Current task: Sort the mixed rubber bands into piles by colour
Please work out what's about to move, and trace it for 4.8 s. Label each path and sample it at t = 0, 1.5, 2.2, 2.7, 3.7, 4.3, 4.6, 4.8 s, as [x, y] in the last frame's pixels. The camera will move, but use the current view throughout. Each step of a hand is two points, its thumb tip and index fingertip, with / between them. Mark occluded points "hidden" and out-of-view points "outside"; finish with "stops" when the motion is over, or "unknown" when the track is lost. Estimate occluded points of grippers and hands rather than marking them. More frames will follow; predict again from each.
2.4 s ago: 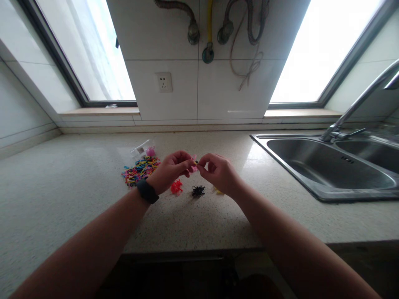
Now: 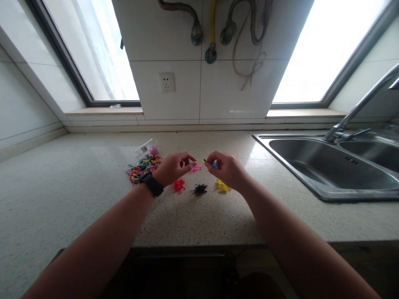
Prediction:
black rubber band: [205, 160] [208, 157] [209, 157] [212, 153] [221, 146] [217, 150] [215, 152] [213, 154]
left hand: [197, 164]/[196, 163] [195, 165]/[196, 165] [194, 164]/[195, 167] [194, 163]/[195, 167] [219, 178]/[211, 179] [179, 158]/[179, 161] [170, 154]/[171, 157] [170, 155]/[172, 158]
right hand: [207, 165]/[208, 165] [212, 157]/[211, 159] [212, 157]/[212, 158] [215, 153]/[215, 155] [224, 146]/[223, 148] [221, 148]/[220, 151] [219, 152]/[218, 153] [216, 156]/[216, 156]

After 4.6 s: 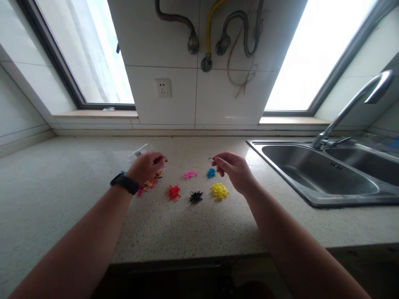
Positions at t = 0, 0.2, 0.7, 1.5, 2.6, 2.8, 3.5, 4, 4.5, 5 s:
black rubber band: [211, 159] [208, 162] [205, 170] [193, 192] [192, 188] [193, 191] hidden hidden hidden hidden
left hand: [165, 160]/[166, 163] [165, 161]/[167, 164] [164, 160]/[165, 162] [165, 160]/[167, 163] [165, 159]/[166, 162] [165, 160]/[167, 162] [165, 160]/[167, 162] [161, 158]/[163, 160] [155, 157]/[156, 158] [160, 171]/[159, 170]
right hand: [215, 159]/[213, 161] [212, 163]/[211, 163] [208, 171]/[207, 170] [196, 190]/[195, 192] [198, 187]/[190, 187] [199, 188]/[192, 192] [201, 191]/[196, 195] [203, 187]/[200, 190] [210, 178]/[206, 180] [210, 178]/[206, 180]

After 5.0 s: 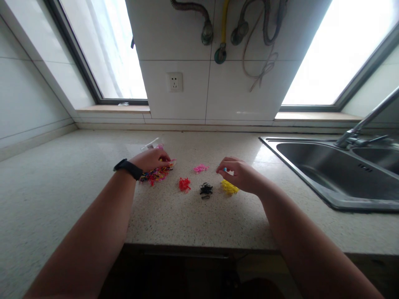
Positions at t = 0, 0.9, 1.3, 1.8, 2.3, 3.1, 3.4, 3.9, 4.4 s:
red rubber band: hidden hidden [172, 158] [192, 155] [204, 160] [208, 167] stops
yellow rubber band: hidden hidden hidden [193, 153] [205, 161] [209, 166] [209, 167] [209, 168] [212, 162]
left hand: [171, 164]/[170, 163] [171, 165]/[171, 166] [173, 158]/[172, 159] [191, 156]/[192, 155] [203, 161]/[205, 160] [208, 167]/[205, 165] [208, 167]/[206, 164] [206, 168]/[206, 162] [204, 167]/[205, 160]
right hand: [221, 172]/[217, 174] [221, 173]/[217, 175] [221, 173]/[218, 175] [218, 172]/[213, 172] [216, 167]/[213, 165] [210, 171]/[210, 169] [210, 171]/[211, 170] [211, 170]/[213, 169] [215, 164]/[216, 164]

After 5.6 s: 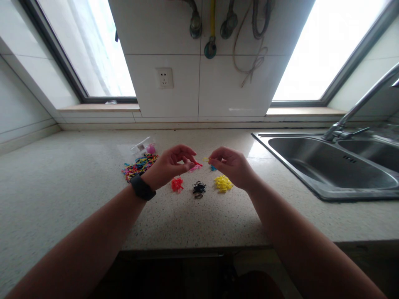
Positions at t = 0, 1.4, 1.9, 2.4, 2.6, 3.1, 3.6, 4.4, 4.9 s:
red rubber band: [198, 164] [195, 161] [181, 176] [181, 179] hidden hidden hidden hidden hidden
yellow rubber band: [206, 159] [206, 161] [206, 163] [206, 164] [207, 164] [207, 162] [211, 161] [212, 164] [212, 167]
left hand: [195, 166]/[195, 156] [191, 164]/[192, 161] [180, 174]/[184, 175] [179, 178]/[182, 179] [180, 174]/[183, 175] [179, 168]/[180, 170] [178, 168]/[179, 170] stops

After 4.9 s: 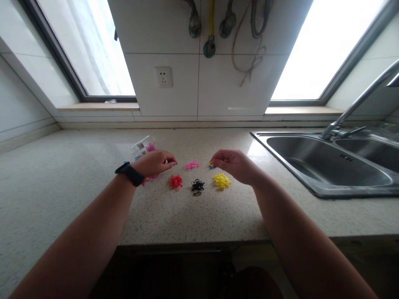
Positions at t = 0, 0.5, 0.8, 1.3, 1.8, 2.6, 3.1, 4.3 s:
yellow rubber band: [211, 164] [222, 174] [221, 176] hidden hidden hidden hidden hidden
left hand: [176, 164]/[177, 165] [176, 164]/[175, 165] [175, 164]/[175, 166] [164, 152]/[164, 152] [150, 155]/[150, 153] [158, 167]/[160, 162] [159, 167]/[161, 168] [161, 152]/[162, 152]
right hand: [212, 162]/[211, 165] [222, 170]/[223, 174] [224, 174]/[224, 177] [222, 167]/[223, 171] [221, 167]/[222, 171] [220, 166]/[222, 171] [219, 168]/[221, 172] [218, 169]/[221, 174]

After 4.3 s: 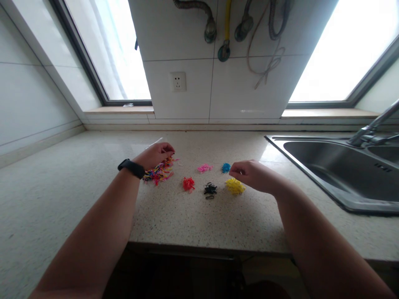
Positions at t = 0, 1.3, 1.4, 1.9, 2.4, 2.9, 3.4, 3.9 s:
bunch of black and red rubber bands: [172, 155] [201, 162] [202, 163] [206, 169] [207, 167] [206, 168] [201, 164] [196, 160]
pale pink rubber band: hidden hidden hidden [211, 166] [211, 166] [213, 163] [218, 156] [219, 155]
left hand: [174, 154]/[175, 154] [203, 159]/[202, 159] [203, 159]/[203, 159] [209, 165]/[209, 165] [209, 164]/[208, 164] [208, 167]/[208, 167] [203, 161]/[203, 161] [198, 156]/[198, 155]
right hand: [231, 174]/[234, 179] [218, 169]/[217, 171] [217, 169]/[216, 169] [212, 170]/[213, 169] [214, 167]/[215, 170] [216, 166]/[217, 169] [220, 162]/[222, 166] [223, 160]/[223, 165]

